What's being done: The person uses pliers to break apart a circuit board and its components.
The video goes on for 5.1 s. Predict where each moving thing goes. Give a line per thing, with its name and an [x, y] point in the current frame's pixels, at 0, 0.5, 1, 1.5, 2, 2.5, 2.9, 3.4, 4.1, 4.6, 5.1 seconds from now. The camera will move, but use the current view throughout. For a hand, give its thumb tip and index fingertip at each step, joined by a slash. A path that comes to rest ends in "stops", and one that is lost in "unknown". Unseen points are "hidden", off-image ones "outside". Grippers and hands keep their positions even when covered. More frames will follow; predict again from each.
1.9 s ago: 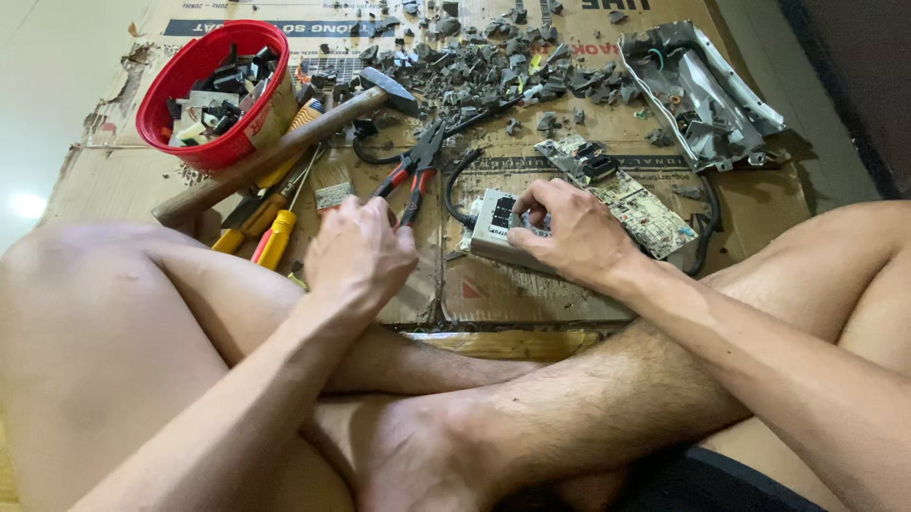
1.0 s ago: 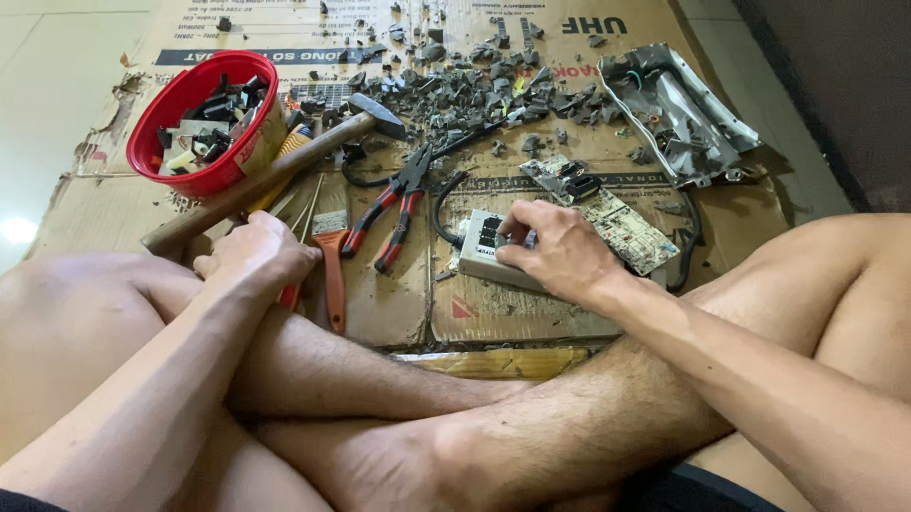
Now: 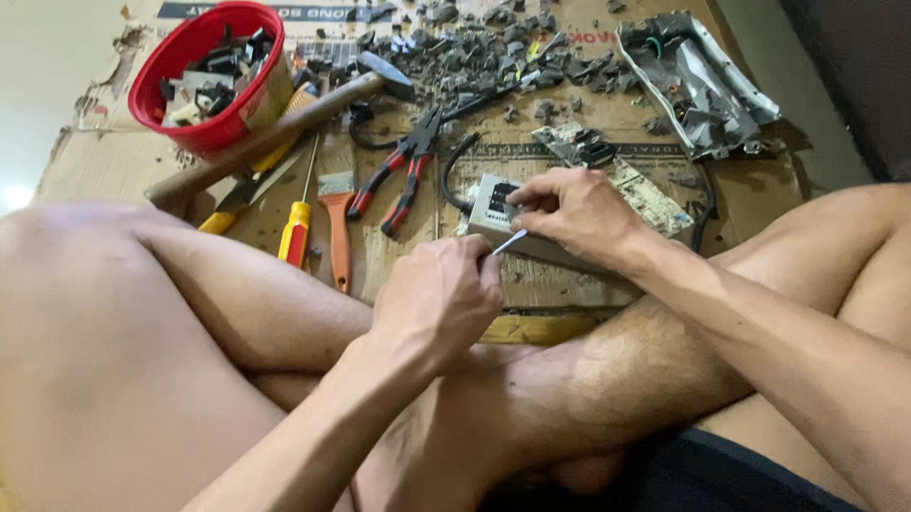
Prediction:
small flat screwdriver with amber handle: [497, 249] [489, 234] [487, 233] [488, 233] [488, 235] [490, 233] [449, 215] [453, 207] [403, 226] [419, 217] hidden
cream circuit board: [619, 179] [619, 179] [619, 179] [619, 179] [619, 179] [619, 179] [619, 179] [619, 179] [585, 146] [554, 196] [542, 197]
left hand: [496, 257]/[490, 273] [479, 248]/[483, 258] [473, 257]/[476, 266] [475, 254]/[481, 260] [488, 241]/[501, 231] [482, 240]/[496, 228] [468, 220]/[471, 216] [487, 230]/[488, 227] [312, 152]/[311, 137] [400, 245]/[394, 215] [448, 230]/[439, 252]
right hand: [518, 229]/[512, 206] [513, 228]/[513, 205] [510, 228]/[511, 205] [508, 221]/[509, 207] [504, 229]/[511, 212] [523, 160]/[543, 201] [497, 224]/[499, 204] [484, 219]/[483, 207] [572, 180]/[593, 138] [567, 232]/[564, 172] [520, 223]/[550, 177]

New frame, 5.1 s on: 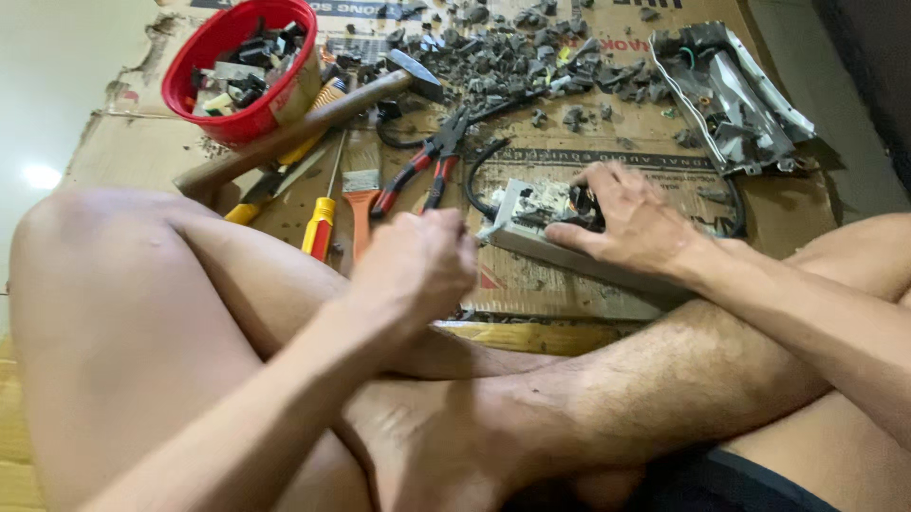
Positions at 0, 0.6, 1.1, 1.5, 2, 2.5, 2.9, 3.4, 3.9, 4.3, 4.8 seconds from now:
cream circuit board: [569, 208] [575, 201] [581, 200] [580, 199] [582, 197] [571, 195] [572, 193] [593, 240] [576, 269] [572, 278] [570, 283]
left hand: [472, 236]/[461, 257] [504, 239]/[502, 252] [505, 215]/[498, 236] [506, 194]/[495, 214] [522, 226]/[514, 240] [522, 239]/[523, 236] [518, 241]/[525, 233] [515, 220]/[519, 214] [534, 207]/[525, 240] [536, 210]/[560, 233] [535, 224]/[528, 233]
right hand: [544, 232]/[575, 187] [536, 230]/[573, 186] [537, 236]/[571, 188] [539, 234]/[568, 192] [542, 238]/[570, 194] [536, 222]/[576, 189] [541, 210]/[580, 189] [556, 182]/[578, 166] [527, 199]/[537, 166] [527, 202]/[538, 168] [536, 213]/[536, 172]

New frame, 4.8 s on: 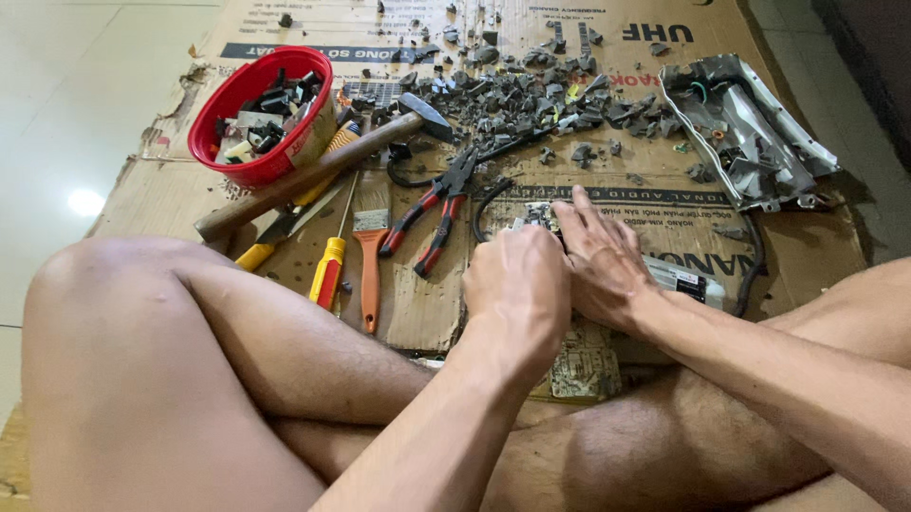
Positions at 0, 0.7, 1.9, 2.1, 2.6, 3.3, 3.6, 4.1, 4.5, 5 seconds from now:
cream circuit board: [576, 330] [568, 308] [574, 314] [570, 312] [570, 314] [573, 307] [584, 261] [579, 252] stops
left hand: [542, 265]/[536, 272] [500, 264]/[507, 245] [520, 271]/[519, 281] [509, 250]/[509, 259] [513, 277]/[515, 294] [498, 253]/[511, 253] [500, 286]/[515, 276] [512, 295]/[532, 281] stops
right hand: [546, 250]/[546, 209] [538, 229]/[551, 207] [546, 259]/[547, 206] [539, 254]/[549, 206] [551, 250]/[545, 206] [524, 259]/[535, 210] [590, 282]/[551, 232] [551, 265]/[572, 216] stops

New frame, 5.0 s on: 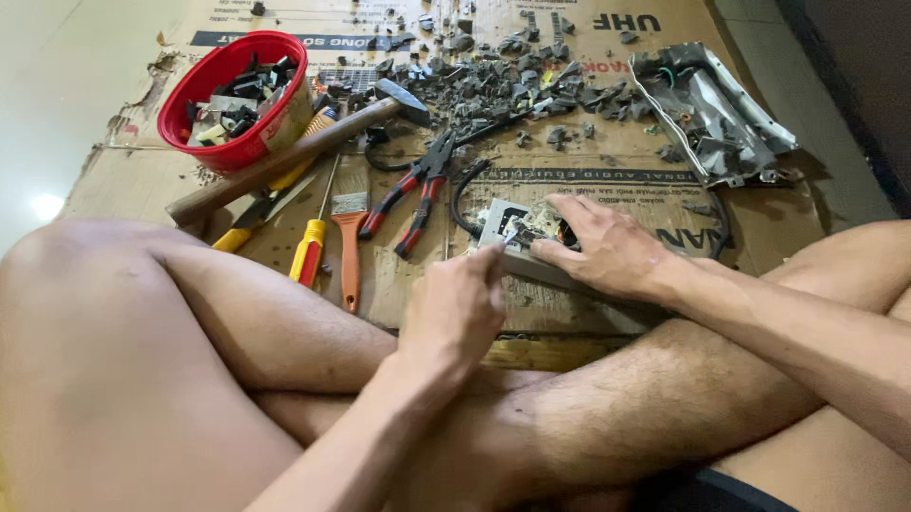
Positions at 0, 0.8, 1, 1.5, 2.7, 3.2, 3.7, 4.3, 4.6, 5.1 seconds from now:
small flat screwdriver with amber handle: [504, 242] [475, 239] [468, 239] [515, 254] [509, 242] [514, 228] [518, 220] [518, 230] [521, 235] [504, 236]
left hand: [499, 267]/[511, 254] [488, 271]/[496, 253] [469, 258]/[479, 242] [503, 278]/[521, 266] [494, 261]/[509, 264] [496, 267]/[513, 270] [497, 251]/[515, 254] [489, 265]/[515, 249] [502, 276]/[524, 264] [490, 288]/[504, 270]

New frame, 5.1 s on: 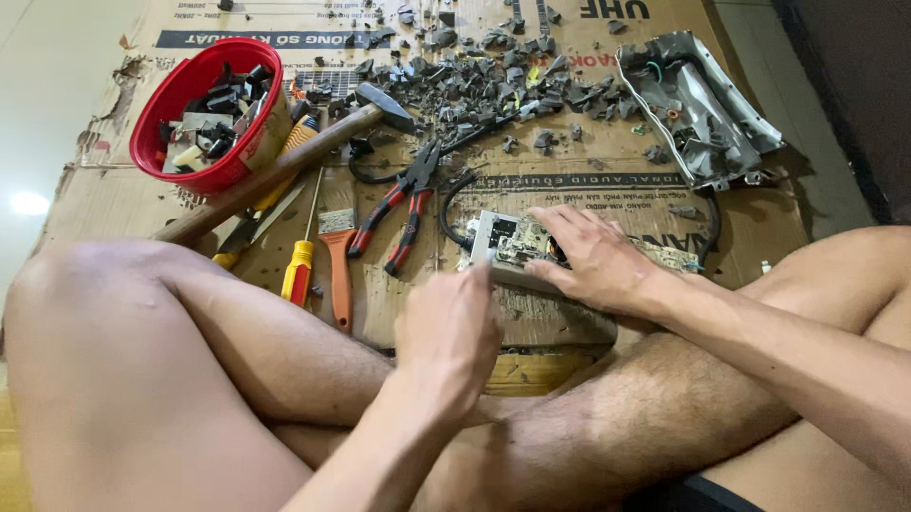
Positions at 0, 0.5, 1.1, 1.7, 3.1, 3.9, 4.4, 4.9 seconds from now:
small flat screwdriver with amber handle: [488, 259] [495, 261] [506, 261] [509, 268] [509, 256] [477, 293] [508, 288] [506, 278]
cream circuit board: [552, 246] [548, 244] [550, 246] [552, 245] [553, 239] [559, 238] [569, 233] [554, 213]
left hand: [475, 313]/[489, 291] [488, 284]/[504, 279] [482, 301]/[496, 299] [485, 302]/[500, 291] [479, 287]/[499, 294] [475, 320]/[474, 314] [488, 317]/[506, 298] [494, 310]/[512, 302]
right hand: [527, 262]/[529, 209] [523, 265]/[530, 213] [529, 263]/[532, 211] [526, 265]/[529, 210] [530, 257]/[535, 202] [549, 254]/[529, 218] [537, 288]/[552, 200] [529, 274]/[540, 189]

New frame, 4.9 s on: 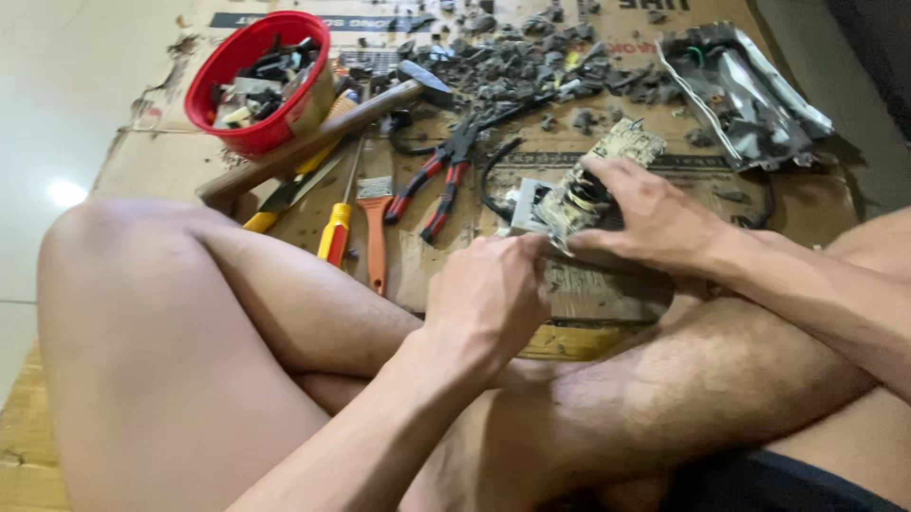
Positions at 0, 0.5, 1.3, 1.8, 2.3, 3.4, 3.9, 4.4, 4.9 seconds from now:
small flat screwdriver with amber handle: [547, 239] [555, 258] hidden hidden hidden [553, 245] [542, 240] [542, 239] [443, 284]
cream circuit board: [595, 182] [595, 181] [593, 178] [588, 180] [590, 181] [595, 189] [597, 205] [600, 209] [606, 207]
left hand: [535, 269]/[551, 266] [542, 255]/[546, 247] [564, 241]/[577, 245] [549, 270]/[556, 276] [545, 268]/[561, 275] [533, 277]/[553, 271] [532, 259]/[543, 253] [519, 281]/[538, 259] [379, 220]/[347, 191]
right hand: [567, 243]/[580, 159] [563, 262]/[577, 162] [585, 258]/[574, 163] [573, 261]/[568, 166] [577, 256]/[573, 163] [581, 239]/[578, 166] [568, 240]/[598, 186] [562, 236]/[587, 180] [607, 234]/[621, 173]

